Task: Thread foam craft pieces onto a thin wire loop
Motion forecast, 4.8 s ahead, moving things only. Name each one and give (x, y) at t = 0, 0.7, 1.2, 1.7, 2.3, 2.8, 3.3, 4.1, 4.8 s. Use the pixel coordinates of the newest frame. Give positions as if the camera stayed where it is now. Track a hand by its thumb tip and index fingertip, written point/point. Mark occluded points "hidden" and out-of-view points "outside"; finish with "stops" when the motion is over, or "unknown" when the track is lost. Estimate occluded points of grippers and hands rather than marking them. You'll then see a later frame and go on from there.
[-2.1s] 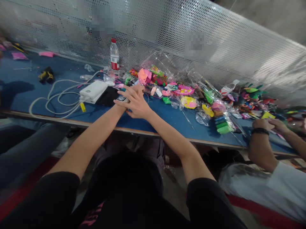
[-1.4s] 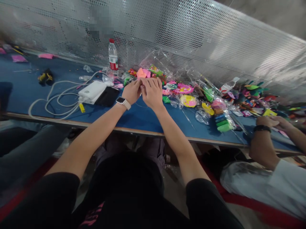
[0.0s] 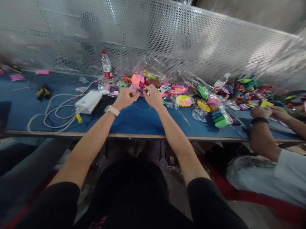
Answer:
left hand: (138, 95)/(130, 98) (137, 93)/(138, 92) (137, 92)/(138, 91) (137, 93)/(138, 93) (137, 93)/(138, 93) (140, 94)/(138, 96) (141, 102)/(142, 94) (142, 100)/(142, 94) (145, 109)/(146, 107)
right hand: (144, 92)/(143, 93) (140, 94)/(138, 95) (137, 93)/(137, 97) (138, 93)/(135, 95) (140, 91)/(139, 93) (140, 92)/(138, 94) (141, 92)/(141, 93) (143, 86)/(141, 89) (145, 85)/(141, 86)

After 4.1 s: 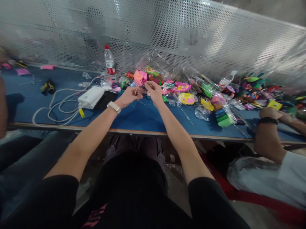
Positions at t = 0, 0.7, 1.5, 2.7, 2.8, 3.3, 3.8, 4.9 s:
thin wire loop: (142, 102) (145, 100) (143, 95) (144, 102) stops
left hand: (144, 96)/(144, 90) (147, 105)/(147, 104) (137, 92)/(138, 84) (145, 91)/(141, 87) (142, 90)/(140, 85) (139, 88)/(139, 89) stops
right hand: (145, 82)/(143, 85) (147, 81)/(143, 82) (151, 79)/(148, 80) (143, 85)/(140, 84) (141, 85)/(139, 85) (141, 86)/(140, 87) (141, 89)/(138, 90) (144, 86)/(143, 90)

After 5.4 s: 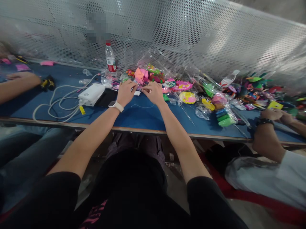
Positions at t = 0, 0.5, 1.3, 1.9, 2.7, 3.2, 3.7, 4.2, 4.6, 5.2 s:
left hand: (137, 86)/(138, 88) (141, 89)/(143, 91) (140, 89)/(142, 90) (139, 89)/(141, 89) (142, 89)/(139, 88) (138, 83)/(135, 91) (138, 82)/(134, 91) (136, 90)/(132, 95) (137, 92)/(139, 92) (137, 92)/(139, 93)

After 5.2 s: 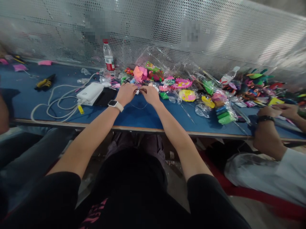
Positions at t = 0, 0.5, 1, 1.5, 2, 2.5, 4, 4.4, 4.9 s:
left hand: (136, 91)/(138, 92) (139, 90)/(141, 91) (138, 88)/(141, 89) (137, 89)/(138, 90) (138, 90)/(139, 91) (141, 86)/(139, 92) (141, 85)/(135, 90) (138, 85)/(134, 90) (142, 86)/(135, 89)

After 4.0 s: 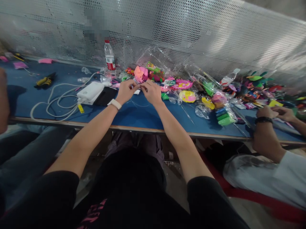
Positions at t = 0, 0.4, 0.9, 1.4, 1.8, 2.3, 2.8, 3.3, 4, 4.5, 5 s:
left hand: (142, 85)/(135, 90) (139, 84)/(134, 90) (143, 86)/(136, 88) (140, 81)/(135, 86) (140, 81)/(135, 88) (141, 82)/(135, 90) (137, 88)/(141, 88) (137, 91)/(142, 90) (139, 88)/(139, 90) (140, 85)/(139, 91) (140, 85)/(139, 91)

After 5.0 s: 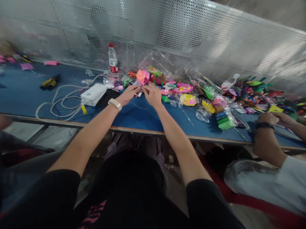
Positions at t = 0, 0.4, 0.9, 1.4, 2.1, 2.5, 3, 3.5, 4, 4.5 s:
left hand: (142, 87)/(140, 93) (142, 87)/(140, 94) (144, 91)/(140, 90) (139, 81)/(138, 90) (142, 86)/(140, 95) (142, 84)/(138, 96) (140, 87)/(137, 91) (140, 90)/(140, 91) stops

